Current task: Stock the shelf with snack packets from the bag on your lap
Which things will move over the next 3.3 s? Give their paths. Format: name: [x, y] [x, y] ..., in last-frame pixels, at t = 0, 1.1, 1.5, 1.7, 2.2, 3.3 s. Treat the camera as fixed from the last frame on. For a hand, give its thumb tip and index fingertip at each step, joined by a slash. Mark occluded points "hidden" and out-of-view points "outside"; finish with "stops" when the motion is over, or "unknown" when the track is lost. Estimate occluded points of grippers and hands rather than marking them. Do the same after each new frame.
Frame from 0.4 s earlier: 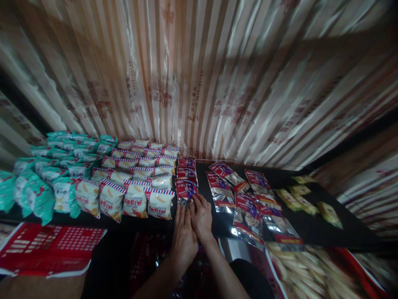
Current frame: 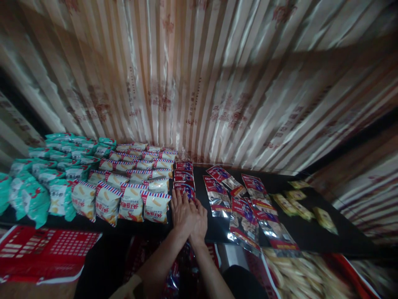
red and purple foil snack packet: [185, 202] [187, 199] [187, 199] [188, 199] [189, 204] [181, 229]
left hand: [193, 205]/[190, 193] [184, 195]/[180, 184] [183, 195]/[181, 184] [183, 195]/[181, 185] [187, 202]/[187, 191] [164, 283]/[171, 277]
right hand: [188, 210]/[189, 201] [194, 200]/[195, 191] [194, 193]/[195, 186] [194, 193]/[195, 186] [198, 200]/[198, 192] [175, 278]/[172, 264]

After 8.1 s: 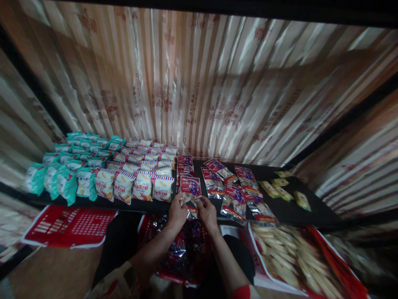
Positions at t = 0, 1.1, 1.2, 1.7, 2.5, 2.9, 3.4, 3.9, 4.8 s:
red and purple foil snack packet: [190, 194] [187, 190] [188, 191] [187, 190] [188, 188] [187, 184] [187, 175] [187, 168] [186, 165]
right hand: [198, 199]/[197, 197] [195, 196]/[196, 189] [196, 196]/[196, 190] [196, 195]/[196, 190] [196, 193]/[196, 187] [195, 189]/[195, 184] [195, 178]/[194, 174] [193, 171]/[193, 167] [188, 168]/[186, 166]

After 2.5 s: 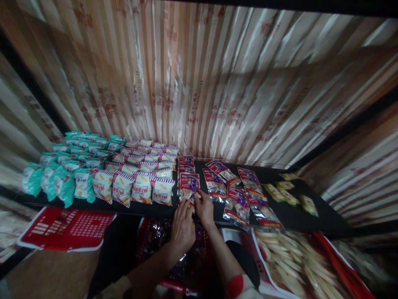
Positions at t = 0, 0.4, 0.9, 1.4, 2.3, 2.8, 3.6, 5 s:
red and purple foil snack packet: [188, 190] [188, 186] [187, 178] [187, 171] [186, 169] stops
left hand: [189, 221]/[193, 208] [188, 206]/[190, 193] [190, 190]/[188, 180] [190, 185]/[190, 177] [189, 187]/[188, 175] [191, 193]/[188, 179] stops
right hand: [197, 196]/[197, 190] [196, 191]/[196, 187] [196, 180]/[195, 176] [194, 173]/[193, 168] [189, 170]/[187, 167] [185, 168]/[184, 165] [186, 167]/[180, 164] [181, 168]/[180, 164]

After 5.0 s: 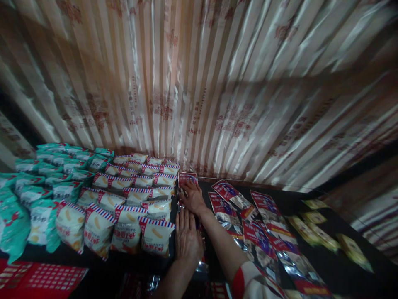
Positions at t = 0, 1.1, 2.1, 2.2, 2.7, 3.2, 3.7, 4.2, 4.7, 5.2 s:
left hand: [194, 231]/[192, 213] [202, 238]/[199, 220] outside outside outside outside outside outside outside [183, 288]/[184, 284]
right hand: [181, 193]/[180, 186] [191, 198]/[187, 190] outside outside outside outside outside/[181, 295] outside outside outside

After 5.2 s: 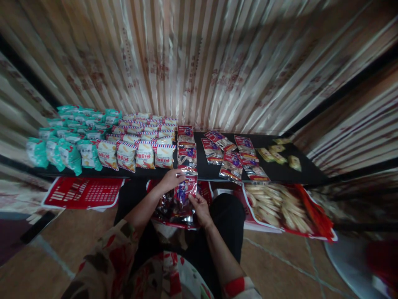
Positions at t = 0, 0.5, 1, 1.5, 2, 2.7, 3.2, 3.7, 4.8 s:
red and purple foil snack packet: [186, 191] [190, 192] [193, 190] [202, 191] [209, 184] [208, 182] [201, 177] [200, 173] [199, 169]
left hand: [185, 177]/[185, 177] [187, 181]/[188, 181] [188, 182]/[189, 183] [193, 187]/[190, 176] [200, 187]/[204, 185] [211, 190]/[211, 184] [203, 177]/[204, 178] [201, 173]/[200, 174] [199, 165]/[197, 158]
right hand: [189, 195]/[188, 196] [196, 190]/[195, 188] [199, 185]/[197, 185] [208, 186]/[205, 186] [210, 186]/[207, 188] [216, 187]/[209, 183] [210, 185]/[209, 182] [207, 181]/[207, 179] [207, 166]/[205, 166]

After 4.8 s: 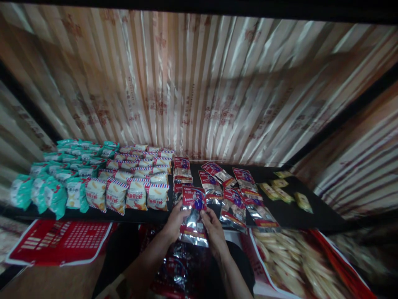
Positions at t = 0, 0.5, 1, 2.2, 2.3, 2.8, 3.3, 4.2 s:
red and purple foil snack packet: [194, 214] [192, 210] [193, 207] [191, 191] [191, 188] [186, 177] [184, 177] [183, 174]
left hand: [193, 211]/[191, 200] [192, 205]/[190, 195] [190, 201]/[188, 196] unknown
right hand: [202, 211]/[201, 209] [200, 204]/[199, 202] [198, 199]/[198, 196] [198, 193]/[198, 193] [197, 189]/[197, 190] [192, 178]/[192, 177] [191, 178]/[192, 174] [179, 177]/[180, 170]

